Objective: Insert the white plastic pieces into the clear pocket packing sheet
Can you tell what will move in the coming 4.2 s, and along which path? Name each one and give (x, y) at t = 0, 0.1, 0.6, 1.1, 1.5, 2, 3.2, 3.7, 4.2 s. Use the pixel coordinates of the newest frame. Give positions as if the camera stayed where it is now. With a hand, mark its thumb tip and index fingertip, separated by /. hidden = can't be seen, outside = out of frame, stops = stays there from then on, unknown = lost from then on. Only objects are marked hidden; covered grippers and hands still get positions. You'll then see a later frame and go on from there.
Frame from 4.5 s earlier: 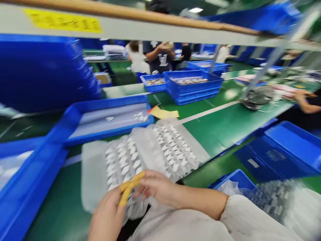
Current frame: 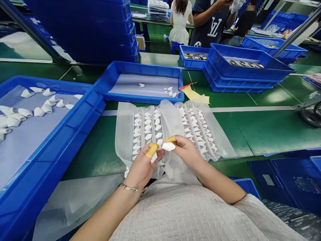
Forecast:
white plastic piece: (169, 146) (170, 147) (166, 154) (165, 154) (166, 157) (164, 154) (164, 157) (164, 155) (165, 154)
white plastic piece: (153, 158) (154, 160) (155, 162) (155, 163) (157, 165) (154, 163) (156, 164) (154, 163) (153, 164)
left hand: (158, 145)/(159, 147) (160, 149)/(159, 146) (166, 158)/(168, 150) (166, 159)/(165, 150) (165, 162)/(165, 156) (164, 159)/(162, 153) (165, 160)/(162, 159) (163, 159)/(161, 157) (163, 159)/(162, 155)
right hand: (168, 146)/(165, 145) (168, 148)/(165, 146) (165, 152)/(168, 149) (166, 148)/(171, 157) (165, 145)/(171, 154) (166, 156)/(165, 151) (163, 151)/(168, 158) (166, 153)/(167, 156) (167, 150)/(169, 158)

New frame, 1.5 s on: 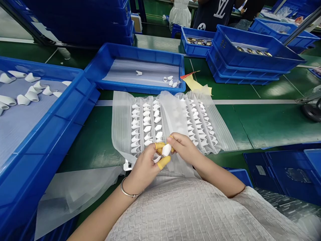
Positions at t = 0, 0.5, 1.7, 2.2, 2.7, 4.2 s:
white plastic piece: (167, 150) (164, 147) (165, 150) (165, 148) (166, 147) (162, 144)
left hand: (166, 156)/(165, 149) (164, 152)/(163, 146) (166, 153)/(162, 152) (164, 152)/(162, 150) (163, 152)/(162, 148) (183, 176)/(188, 164)
right hand: (166, 138)/(172, 148) (167, 149)/(166, 144) (164, 144)/(169, 151) (167, 146)/(168, 150) (168, 143)/(170, 151) (166, 143)/(168, 145)

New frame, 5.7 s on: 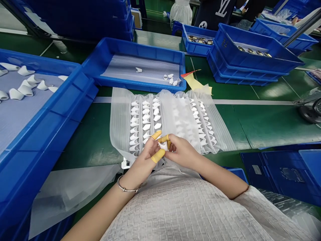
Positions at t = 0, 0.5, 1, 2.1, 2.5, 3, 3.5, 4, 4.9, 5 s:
left hand: (164, 148)/(161, 132) (166, 152)/(164, 143) (166, 154)/(165, 147) (164, 156)/(164, 149) (164, 154)/(165, 146) (163, 152)/(162, 147) (162, 153)/(161, 147) (162, 151)/(159, 151) (163, 149)/(158, 152) (161, 147)/(158, 154)
right hand: (162, 152)/(164, 147) (163, 149)/(167, 149) (172, 134)/(171, 128) (163, 141)/(170, 144) (166, 141)/(168, 147) (164, 151)/(164, 145) (167, 144)/(169, 150) (165, 152)/(165, 148) (166, 155)/(164, 149) (166, 155)/(163, 149)

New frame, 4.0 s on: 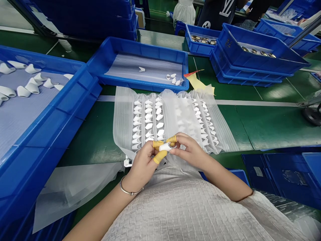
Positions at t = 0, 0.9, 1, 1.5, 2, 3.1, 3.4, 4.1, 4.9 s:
white plastic piece: (165, 147) (164, 148) (166, 149) (164, 147) (165, 148) (168, 147) (168, 148) (167, 148) (171, 136)
left hand: (165, 150)/(162, 150) (166, 148)/(161, 151) (164, 146)/(161, 152) (165, 148)/(162, 149) (165, 152)/(161, 150) (166, 153)/(157, 157) (166, 152)/(159, 154) (166, 152)/(161, 150) (160, 153)/(159, 145)
right hand: (169, 151)/(168, 147) (169, 153)/(167, 147) (169, 154)/(166, 148) (170, 153)/(166, 146) (168, 150)/(168, 148) (168, 147)/(175, 149) (176, 135)/(175, 142) (170, 154)/(166, 146) (173, 139)/(175, 144)

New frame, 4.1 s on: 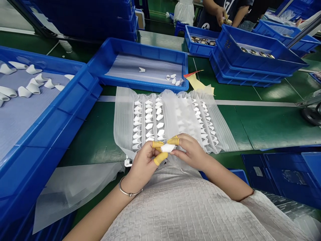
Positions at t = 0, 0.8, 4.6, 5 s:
white plastic piece: (168, 148) (171, 136) hidden hidden
white plastic piece: hidden hidden (158, 145) (169, 150)
left hand: (166, 152)/(162, 150) (160, 152)/(159, 145) (164, 143)/(160, 143) (168, 150)/(165, 151)
right hand: (170, 153)/(167, 146) (173, 139)/(175, 143) (179, 142)/(174, 141) (171, 151)/(172, 150)

